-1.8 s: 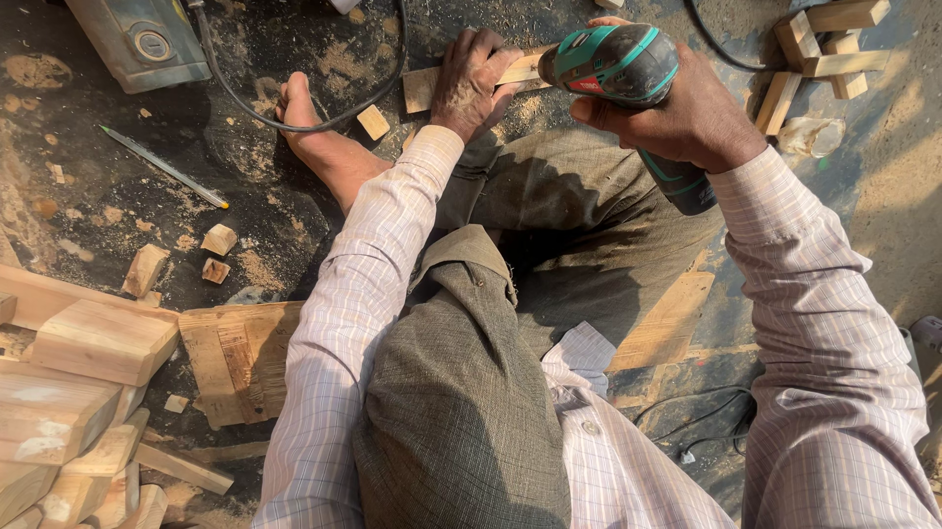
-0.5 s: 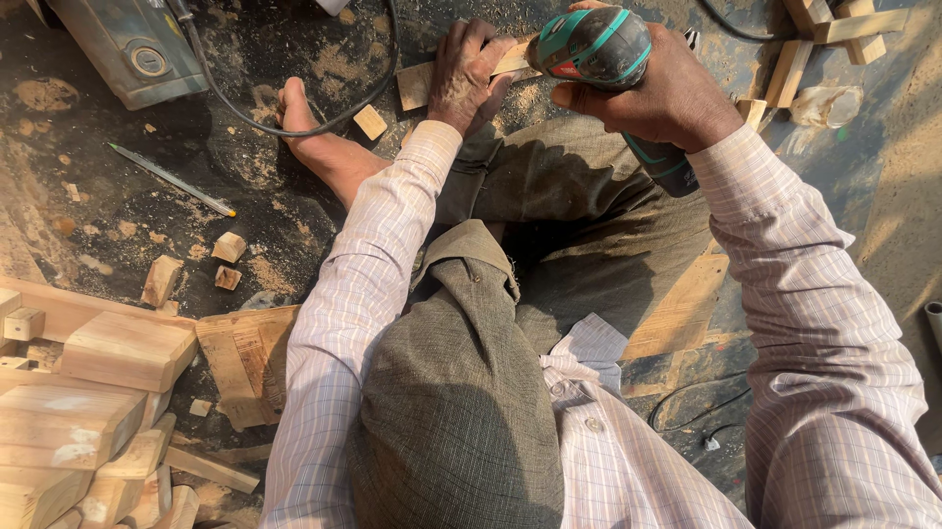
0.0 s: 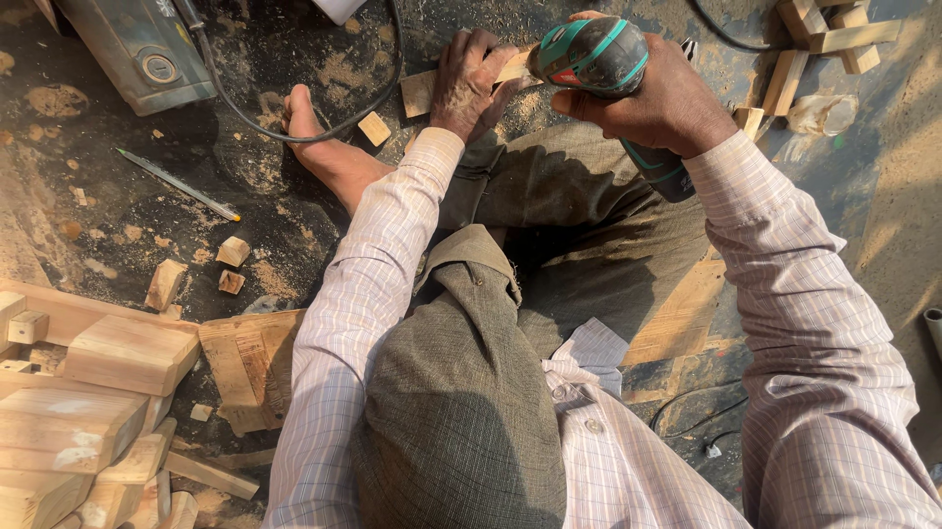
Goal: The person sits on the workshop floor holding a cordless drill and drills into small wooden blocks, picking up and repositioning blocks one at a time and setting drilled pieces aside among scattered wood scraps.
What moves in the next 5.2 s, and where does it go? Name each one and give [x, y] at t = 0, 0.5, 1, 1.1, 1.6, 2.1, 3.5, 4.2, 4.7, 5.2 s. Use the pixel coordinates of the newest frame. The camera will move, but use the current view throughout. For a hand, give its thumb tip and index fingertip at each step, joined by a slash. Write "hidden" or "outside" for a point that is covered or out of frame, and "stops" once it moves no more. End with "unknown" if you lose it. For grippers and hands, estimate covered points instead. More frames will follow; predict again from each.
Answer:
teal cordless drill: [596, 62] [596, 63] [600, 62] [603, 62] [633, 69] [594, 73] [579, 74] [565, 77] [560, 78] [557, 76]
left hand: [526, 84]/[514, 47] [525, 82]/[515, 43] [520, 84]/[515, 47] [521, 81]/[515, 45] [514, 84]/[501, 37] [510, 87]/[507, 54] [517, 84]/[510, 49] [512, 90]/[504, 53] [507, 92]/[504, 56] [504, 93]/[502, 53]
right hand: [558, 109]/[563, 54] [551, 105]/[559, 53] [561, 103]/[567, 28] [566, 103]/[570, 26] [594, 112]/[593, 30] [558, 116]/[564, 27] [541, 122]/[547, 32] [530, 126]/[540, 36] [528, 125]/[538, 38] [521, 125]/[531, 42]

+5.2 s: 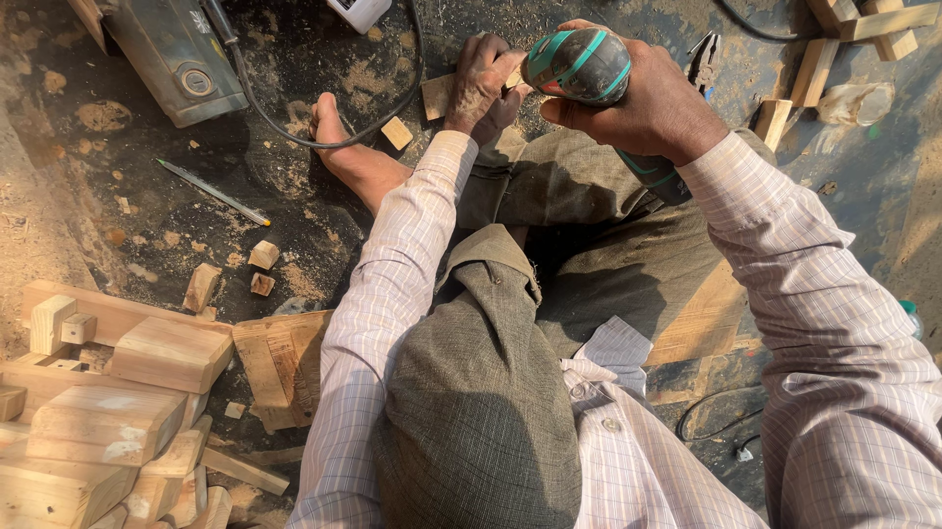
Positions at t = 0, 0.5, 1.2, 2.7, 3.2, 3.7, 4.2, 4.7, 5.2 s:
teal cordless drill: [581, 71] [579, 72] [634, 64] [622, 62] [620, 64] [752, 93] [722, 195] [697, 184] [684, 182]
small wooden block: [515, 73] [514, 75] [531, 70] [527, 72] [524, 69] [519, 72] outside hidden hidden
left hand: [526, 91]/[524, 52] [526, 87]/[526, 50] [540, 86]/[529, 54] [531, 87]/[525, 54] [532, 90]/[525, 54] [527, 91]/[521, 59] outside outside outside
right hand: [546, 120]/[555, 38] [544, 118]/[557, 36] [589, 116]/[586, 45] [580, 98]/[590, 36] [578, 101]/[591, 27] [709, 137]/[724, 41] [733, 207]/[692, 182] [702, 197]/[661, 177] [694, 194]/[648, 182]

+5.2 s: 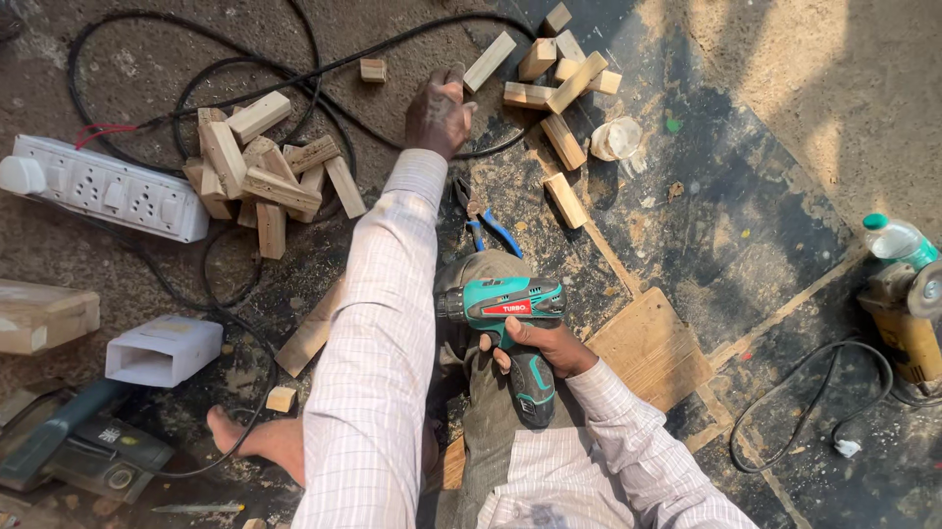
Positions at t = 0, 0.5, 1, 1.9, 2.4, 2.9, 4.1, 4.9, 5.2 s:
teal cordless drill: [506, 306] [503, 300] [501, 293] [455, 300] [384, 299] [380, 300] [346, 309] [343, 314] [337, 325]
small wooden block: [489, 60] [466, 92] [268, 263] [344, 295] [353, 287] [355, 287] [357, 286] stops
left hand: [475, 106]/[460, 67] [439, 106]/[451, 97] [271, 276]/[283, 263] [363, 299]/[342, 283] [374, 290]/[350, 274] [376, 289]/[352, 275] [380, 287]/[354, 272] [382, 281]/[358, 266] [380, 280]/[358, 265]
right hand: [511, 320]/[484, 318] [506, 315]/[479, 309] [498, 310]/[475, 300] [438, 335]/[438, 288] [375, 341]/[361, 272] [367, 341]/[357, 272] [341, 356]/[316, 289] [341, 359]/[338, 320] [337, 368]/[313, 322]

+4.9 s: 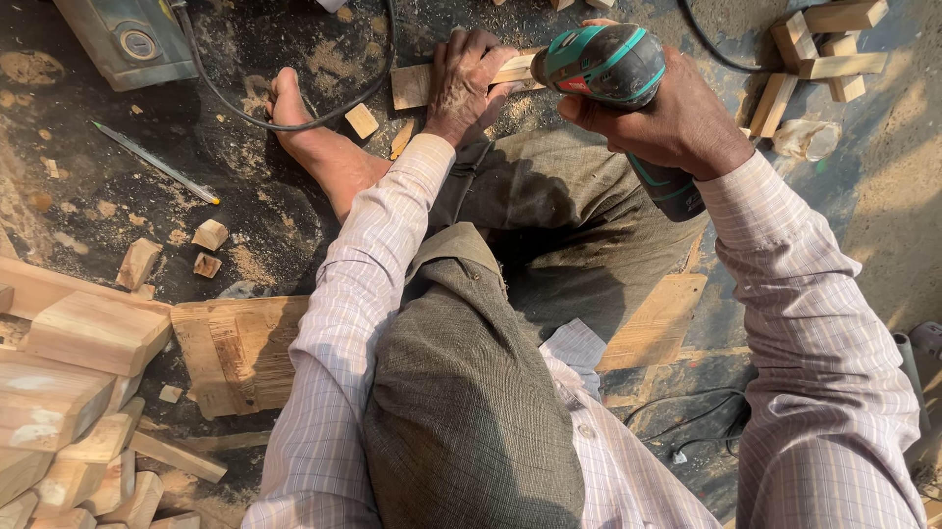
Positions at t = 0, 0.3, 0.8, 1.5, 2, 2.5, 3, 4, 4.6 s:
teal cordless drill: [606, 69] [602, 73] [590, 72] [586, 80] [581, 86] [582, 82] stops
right hand: [563, 112]/[573, 73] [554, 117]/[568, 51] [552, 122]/[565, 67] [546, 121]/[564, 80] [547, 127]/[564, 78] [544, 123]/[554, 85] [556, 125]/[567, 40] [554, 122]/[564, 33] [549, 121]/[558, 34]

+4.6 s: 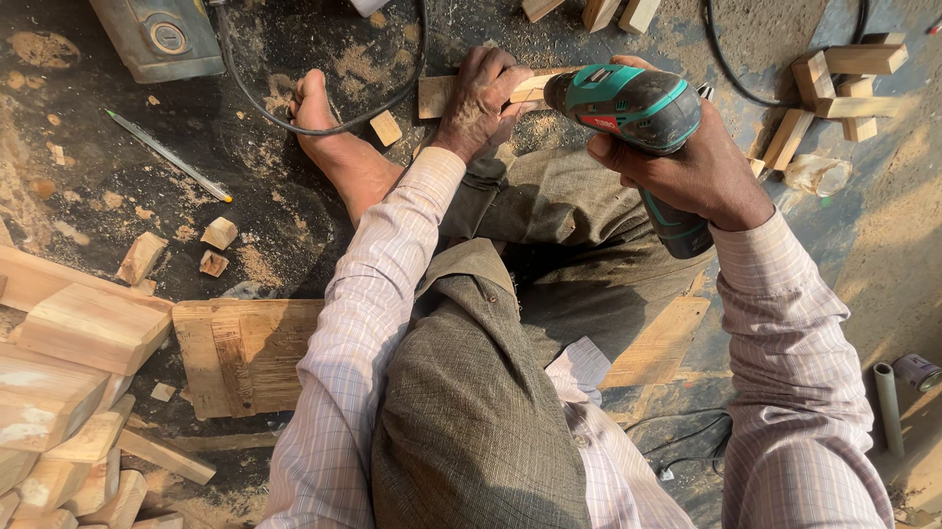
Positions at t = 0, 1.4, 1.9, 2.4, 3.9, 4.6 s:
teal cordless drill: [633, 110] [597, 104] [590, 106] [582, 103] [579, 106] [712, 141]
right hand: [591, 149]/[605, 63] [555, 153]/[572, 74] [551, 150]/[572, 91] [544, 154]/[565, 94] [543, 150]/[568, 59] [647, 196]/[657, 112]

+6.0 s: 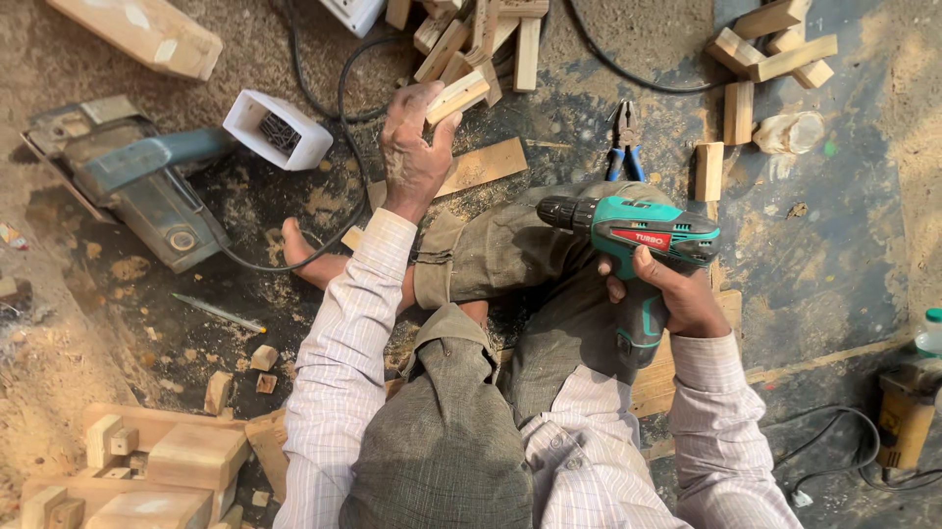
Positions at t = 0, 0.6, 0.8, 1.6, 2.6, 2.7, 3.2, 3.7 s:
teal cordless drill: [645, 238] [636, 232] [639, 231] [628, 234] [620, 226] [621, 223] [645, 223] [635, 202]
small wooden block: [455, 97] outside outside outside outside outside hidden hidden
small wooden block: [737, 113] [737, 113] [737, 113] [737, 113] [618, 94] [586, 94] [464, 156] [462, 152]
left hand: [456, 119]/[440, 87] outside [445, 25]/outside [689, 77]/[708, 48] [591, 111]/[588, 92] [552, 119]/[557, 93] [453, 167]/[453, 140] [456, 167]/[455, 142]
right hand: [637, 249]/[613, 231] [637, 244]/[604, 230] [645, 243]/[608, 233] [627, 249]/[595, 234] [619, 241]/[588, 231] [617, 238]/[589, 230] [642, 236]/[616, 220] [614, 225]/[606, 201]

